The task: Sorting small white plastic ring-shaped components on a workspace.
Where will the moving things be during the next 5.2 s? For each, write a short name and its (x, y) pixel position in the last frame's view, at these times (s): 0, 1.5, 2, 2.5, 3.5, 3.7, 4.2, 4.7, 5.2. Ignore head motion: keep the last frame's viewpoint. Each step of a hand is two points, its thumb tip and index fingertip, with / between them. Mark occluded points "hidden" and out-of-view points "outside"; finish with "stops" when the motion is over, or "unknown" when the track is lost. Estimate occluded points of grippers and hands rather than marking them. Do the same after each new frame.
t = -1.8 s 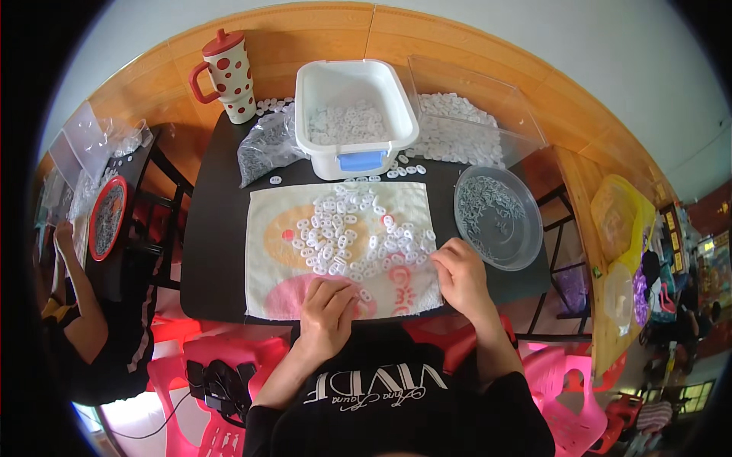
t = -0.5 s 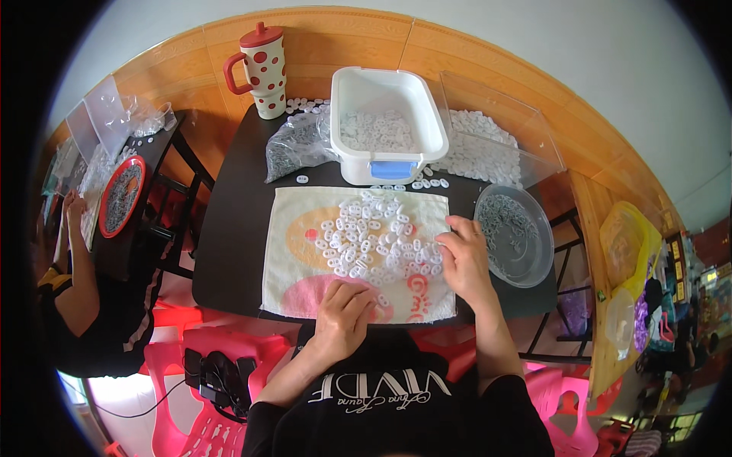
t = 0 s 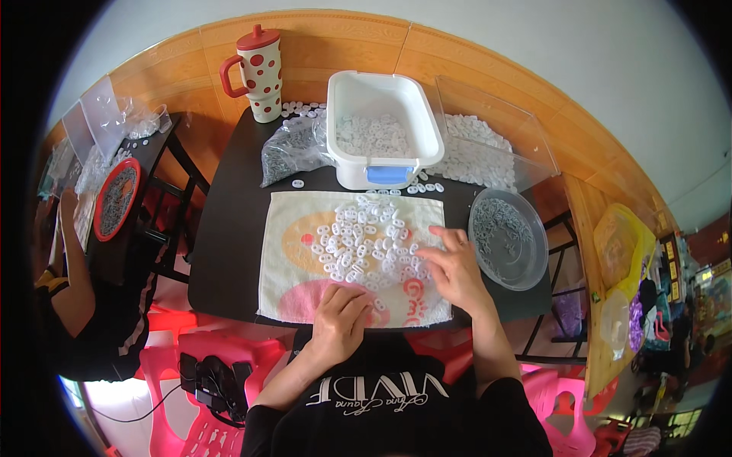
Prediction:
right hand: (431, 266)/(421, 256) (458, 287)/(456, 281) (454, 285)/(454, 283) (394, 286)/(394, 287) (387, 290)/(388, 294) (388, 293)/(387, 295) (386, 297)/(388, 293) (388, 295)/(387, 290) (381, 286)/(376, 279)

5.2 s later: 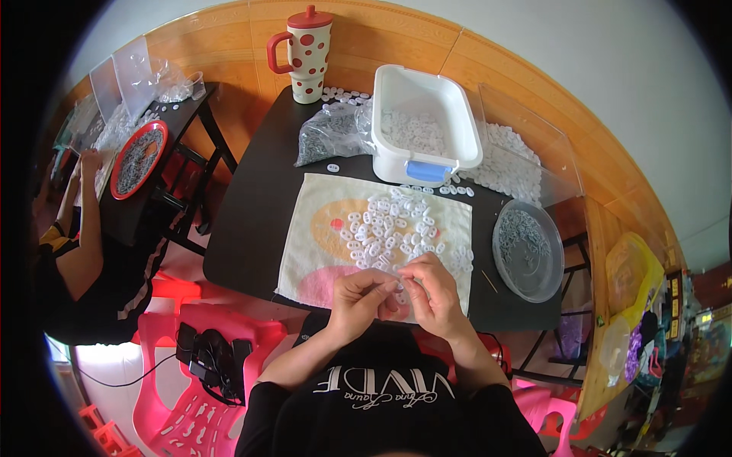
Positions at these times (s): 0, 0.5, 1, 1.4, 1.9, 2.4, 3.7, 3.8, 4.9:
white oval plastic base piece: (398, 278) (399, 278) (381, 276) (379, 277) (384, 279) (401, 291) stops
white oval plastic cover piece: hidden hidden hidden hidden hidden (422, 280) (401, 288) stops
left hand: (392, 284)/(399, 287) (391, 284)/(399, 285) (375, 279)/(381, 277) (374, 280)/(379, 277) (379, 281)/(382, 278) (392, 292)/(395, 290) (392, 295)/(394, 290) (392, 295)/(395, 288) (393, 298)/(401, 282)
right hand: (407, 279)/(404, 272) (407, 277)/(405, 272) (412, 307)/(407, 295) (411, 309)/(403, 303) (426, 303)/(423, 298) (426, 285)/(428, 281) (410, 289)/(411, 287) stops

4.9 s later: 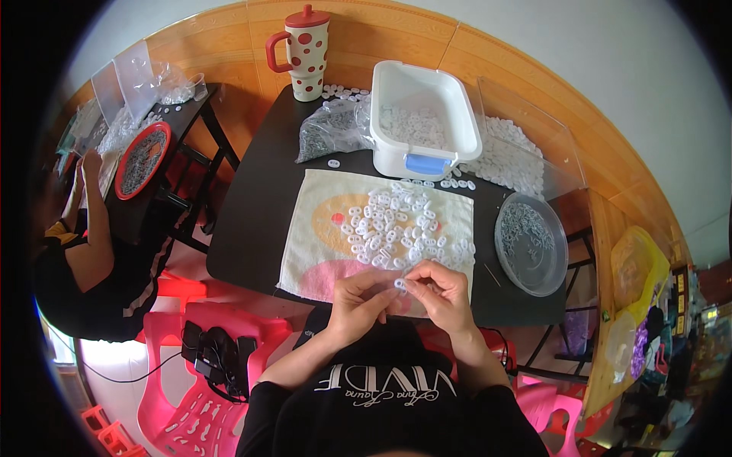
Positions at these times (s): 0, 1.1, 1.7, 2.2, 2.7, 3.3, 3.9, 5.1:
white oval plastic base piece: (400, 289) (397, 286) hidden hidden hidden (524, 125) hidden hidden
white oval plastic cover piece: (399, 283) (397, 285) hidden hidden hidden (524, 125) hidden hidden
left hand: (394, 292)/(402, 276) (390, 289)/(397, 277) (379, 295)/(389, 289) (374, 299)/(382, 297) (374, 300)/(384, 295) (379, 292)/(383, 278) stops
right hand: (407, 284)/(407, 282) (410, 291)/(406, 283) (405, 299)/(397, 293) (396, 314)/(394, 302) (398, 311)/(394, 302) (516, 147)/(516, 148) (435, 263)/(417, 252) (419, 255)/(413, 249)

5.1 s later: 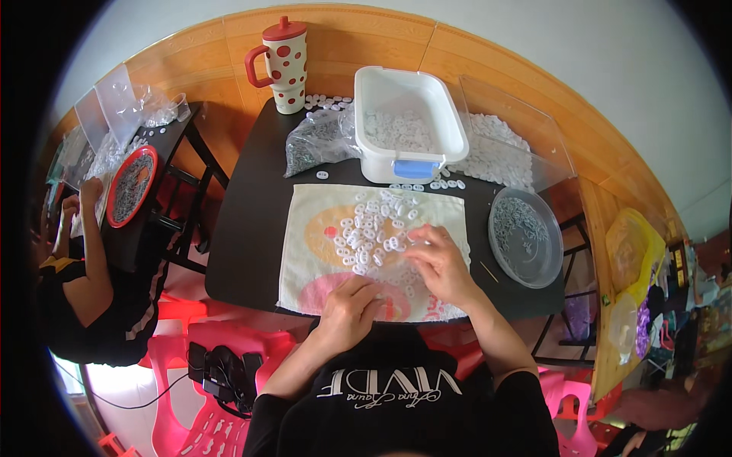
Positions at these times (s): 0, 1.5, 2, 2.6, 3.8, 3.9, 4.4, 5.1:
left hand: (378, 302)/(381, 287) (404, 299)/(408, 294) (404, 302)/(413, 295) (404, 299)/(410, 290) (400, 296)/(405, 284) stops
right hand: (416, 259)/(409, 254) (426, 298)/(426, 295) (461, 283)/(462, 280) (426, 286)/(428, 281) (414, 286)/(414, 283) stops

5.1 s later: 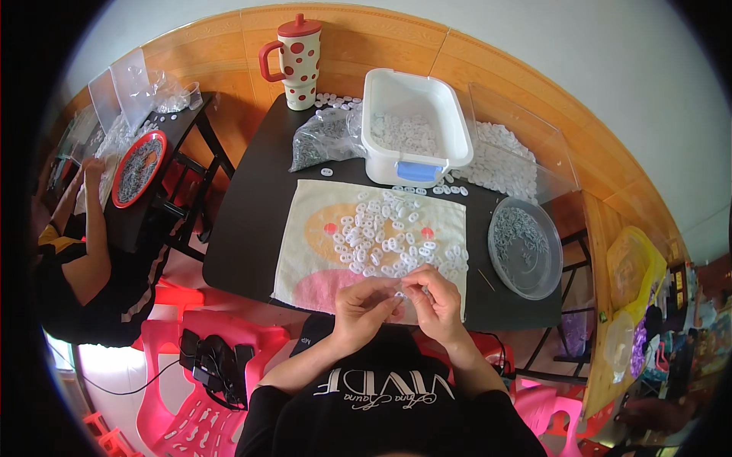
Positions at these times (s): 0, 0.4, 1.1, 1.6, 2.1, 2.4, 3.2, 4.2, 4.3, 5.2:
white oval plastic base piece: (399, 295) (400, 298) (362, 282) (372, 287) (378, 290) (380, 290) (381, 294) (392, 300) (392, 299) hidden
left hand: (394, 300)/(398, 282) (394, 301)/(398, 283) (357, 287)/(359, 277) (365, 290)/(369, 281) (371, 294)/(375, 285) (375, 296)/(377, 287) (381, 299)/(384, 284) (392, 305)/(396, 277) (391, 305)/(396, 278) (376, 300)/(389, 283)
right hand: (409, 286)/(407, 281) (407, 288)/(406, 284) (412, 294)/(407, 285) (404, 298)/(398, 293) (408, 303)/(405, 296) (414, 291)/(410, 289) (409, 305)/(406, 299) (404, 285)/(402, 281) (404, 286)/(401, 281) (399, 298)/(393, 291)

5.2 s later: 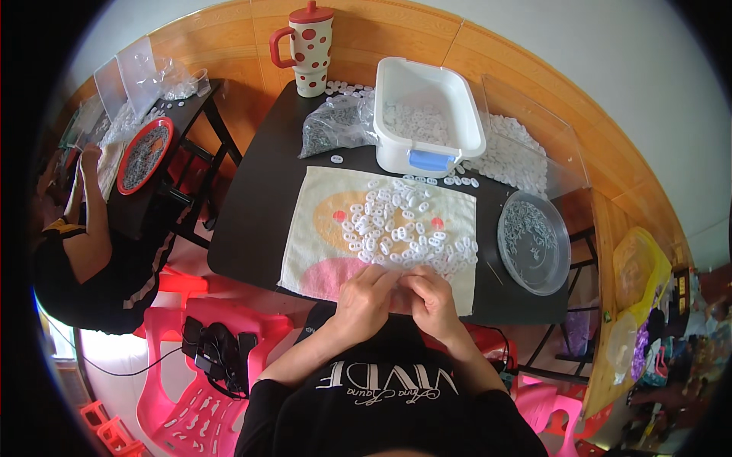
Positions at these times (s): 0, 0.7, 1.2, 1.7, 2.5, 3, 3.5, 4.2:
left hand: (384, 289)/(397, 273) (382, 294)/(391, 285) (373, 301)/(385, 293) (384, 294)/(394, 279) (400, 303)/(404, 281) (395, 302)/(399, 278) (392, 305)/(405, 284) (389, 296)/(400, 281)
right hand: (407, 289)/(401, 281) (409, 296)/(399, 289) (405, 310)/(400, 297) (410, 288)/(406, 284) (410, 284)/(408, 284) (408, 287)/(407, 286) (410, 298)/(412, 298) (408, 295)/(405, 289)

